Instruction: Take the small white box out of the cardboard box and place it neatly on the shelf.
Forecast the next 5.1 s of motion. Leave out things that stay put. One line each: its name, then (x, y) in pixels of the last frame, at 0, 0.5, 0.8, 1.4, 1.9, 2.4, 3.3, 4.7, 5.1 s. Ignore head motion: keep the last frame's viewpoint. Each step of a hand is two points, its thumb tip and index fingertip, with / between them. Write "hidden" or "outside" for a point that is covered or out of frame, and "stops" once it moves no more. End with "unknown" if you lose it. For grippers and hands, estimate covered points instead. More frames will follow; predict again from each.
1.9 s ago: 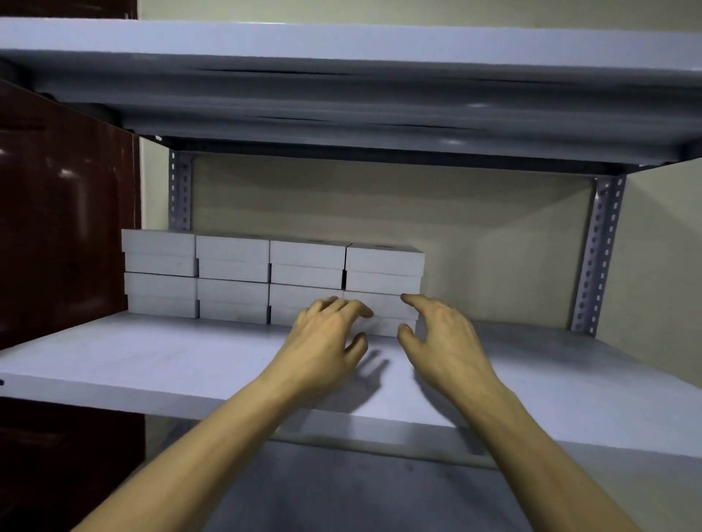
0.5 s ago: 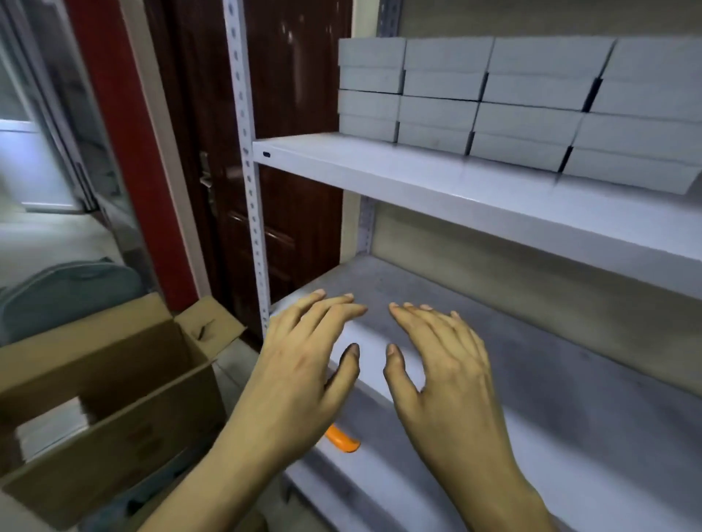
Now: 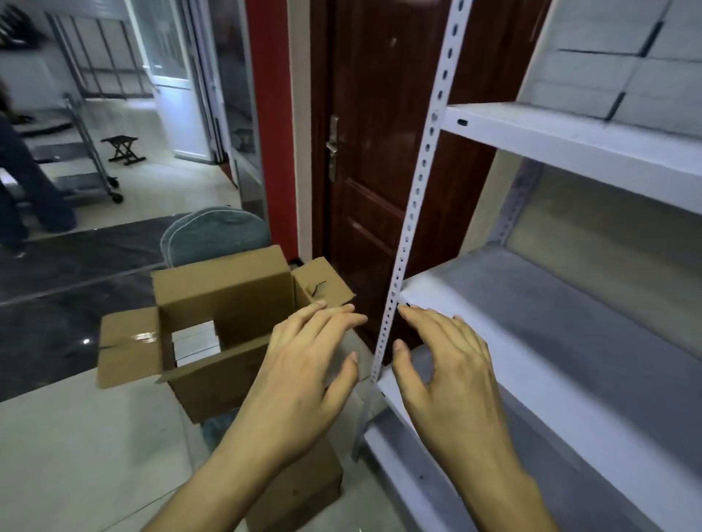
small white box: (199, 355) (199, 355) (199, 355) (199, 355) (199, 355) (199, 355) (198, 355) (252, 331) (252, 333)
left hand: (349, 353)/(362, 315) (187, 356)/(201, 324) (168, 343)/(177, 314) (165, 317)/(166, 300) (151, 312)/(154, 298) (159, 321)/(167, 313) (184, 326)/(189, 321) (201, 349)/(198, 320) (200, 350)/(197, 323)
right hand: (390, 344)/(391, 307) (236, 338)/(241, 313) (220, 321)/(222, 302) (222, 292)/(221, 285) (210, 295)/(209, 291) (198, 314)/(198, 311) (210, 359)/(199, 337) (253, 342)/(251, 319) (253, 345)/(248, 323)

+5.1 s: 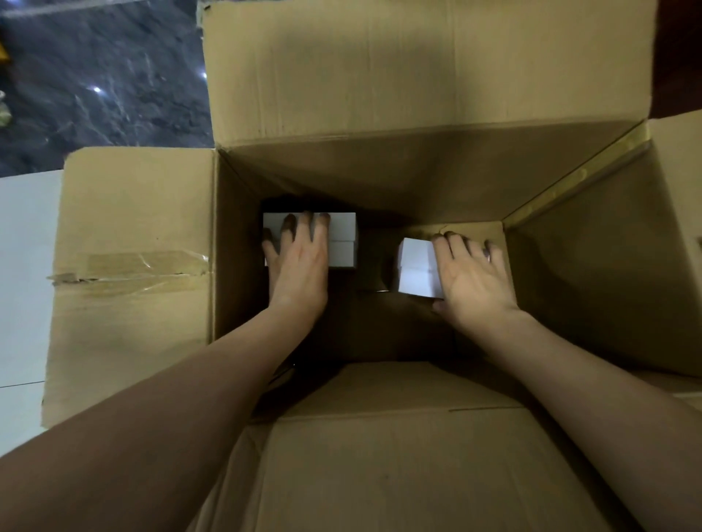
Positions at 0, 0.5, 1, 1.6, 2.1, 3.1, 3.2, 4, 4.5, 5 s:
small white box: (439, 269) (457, 280) (532, 288) outside hidden hidden hidden hidden hidden hidden
small white box: (310, 239) (320, 268) (333, 290) (370, 326) hidden hidden hidden hidden hidden hidden
left hand: (319, 272)/(320, 204) (338, 298)/(342, 234) (363, 355)/(368, 255) unknown
right hand: (434, 299)/(436, 236) (457, 314)/(452, 243) (540, 337)/(548, 239) unknown

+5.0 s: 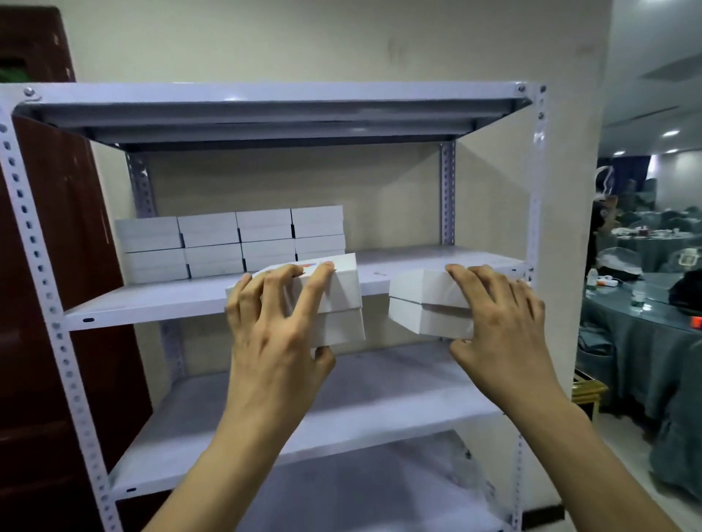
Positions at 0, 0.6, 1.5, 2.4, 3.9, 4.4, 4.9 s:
small white box: (452, 303) (452, 241) (430, 202) (388, 223) (373, 223) (368, 221) (365, 219)
small white box: (301, 305) (356, 265) (392, 256) (391, 265) (379, 255) (373, 251) (369, 248)
left hand: (315, 351)/(317, 268) (363, 298)/(374, 239) (406, 274)/(401, 232) (360, 234)/(360, 230) (354, 234)/(353, 236) (357, 238)/(361, 230) (364, 252)/(356, 235)
right hand: (463, 343)/(455, 269) (459, 267)/(458, 211) (435, 222)/(431, 175) (414, 206)/(422, 186) (404, 232)/(409, 241) (399, 235)/(401, 241) (399, 243)/(397, 242)

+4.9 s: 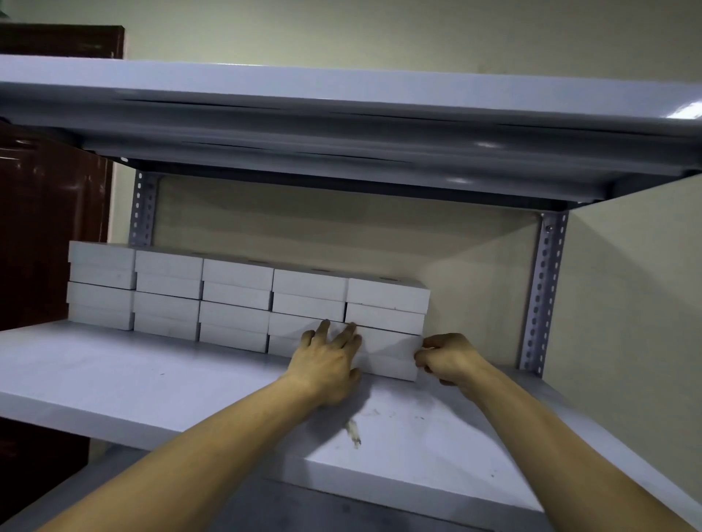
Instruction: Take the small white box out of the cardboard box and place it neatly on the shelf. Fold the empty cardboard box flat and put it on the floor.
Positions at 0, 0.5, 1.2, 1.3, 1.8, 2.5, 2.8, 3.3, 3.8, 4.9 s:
left hand: (357, 366)/(357, 332) (361, 366)/(362, 335) (357, 353)/(356, 325) (354, 357)/(354, 325) (338, 449)/(337, 388) outside outside unknown
right hand: (424, 366)/(425, 361) (424, 359)/(430, 344) (392, 359)/(396, 324) (390, 362)/(392, 325) (362, 438)/(360, 387) outside outside outside unknown

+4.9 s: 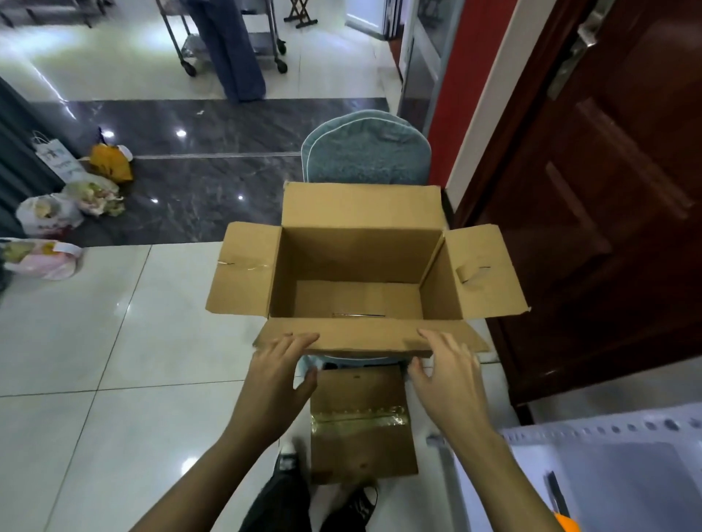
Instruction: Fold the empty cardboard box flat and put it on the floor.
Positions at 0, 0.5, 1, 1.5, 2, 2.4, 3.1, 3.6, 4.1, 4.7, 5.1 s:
large cardboard box with red print: (362, 276) (362, 276) (360, 273) (356, 328) (357, 321) (358, 332) (361, 326) (360, 324) (361, 316) (364, 319) (366, 311)
left hand: (318, 379)/(318, 342) (300, 364)/(307, 320) (283, 350)/(298, 319) (286, 302)/(292, 277) (291, 272)/(299, 258) (333, 353)/(329, 326) (336, 379)/(329, 337) (334, 382)/(327, 327) (303, 368)/(281, 318) (310, 289)/(282, 267) (310, 277)/(305, 254)
right hand: (415, 357)/(420, 329) (411, 352)/(414, 318) (424, 345)/(415, 319) (425, 301)/(414, 275) (418, 279)/(407, 259) (412, 276)/(405, 263) (416, 299)/(427, 266) (404, 388)/(443, 353) (415, 381)/(454, 347) (434, 298)/(464, 280) (407, 297)/(435, 268)

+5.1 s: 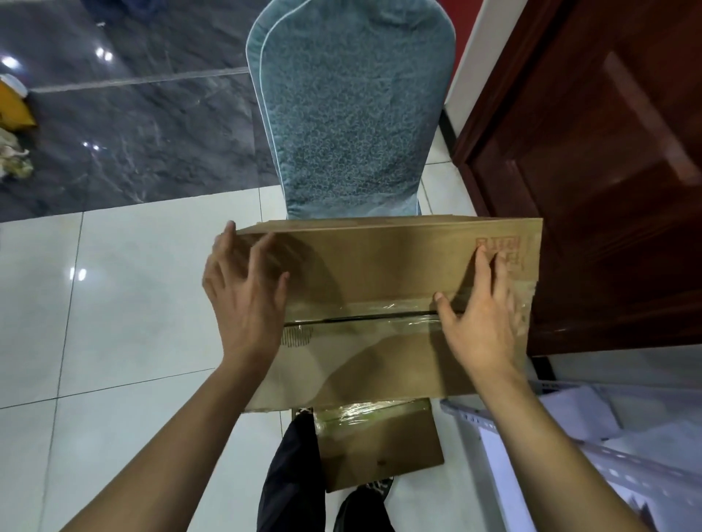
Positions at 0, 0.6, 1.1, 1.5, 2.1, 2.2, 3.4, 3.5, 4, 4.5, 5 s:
large cardboard box with red print: (378, 313) (372, 261) (369, 245) (371, 225) stops
orange utility knife: outside outside outside outside outside outside outside outside outside (499, 407) (419, 306)
left hand: (289, 281)/(275, 246) (338, 322)/(330, 251) (337, 311)/(336, 253) (357, 332)/(351, 293) (422, 401)/(427, 356) (440, 417)/(445, 372) (526, 503)/(534, 485) (527, 499)/(530, 481) (486, 465)/(493, 448) (413, 395)/(410, 378) (337, 321)/(338, 309)
right hand: (442, 293)/(487, 247) (417, 306)/(444, 257) (420, 294)/(441, 252) (425, 315)/(447, 277) (484, 399)/(504, 363) (499, 422)/(518, 387) outside outside outside (495, 425)/(506, 403) (414, 318)/(423, 296)

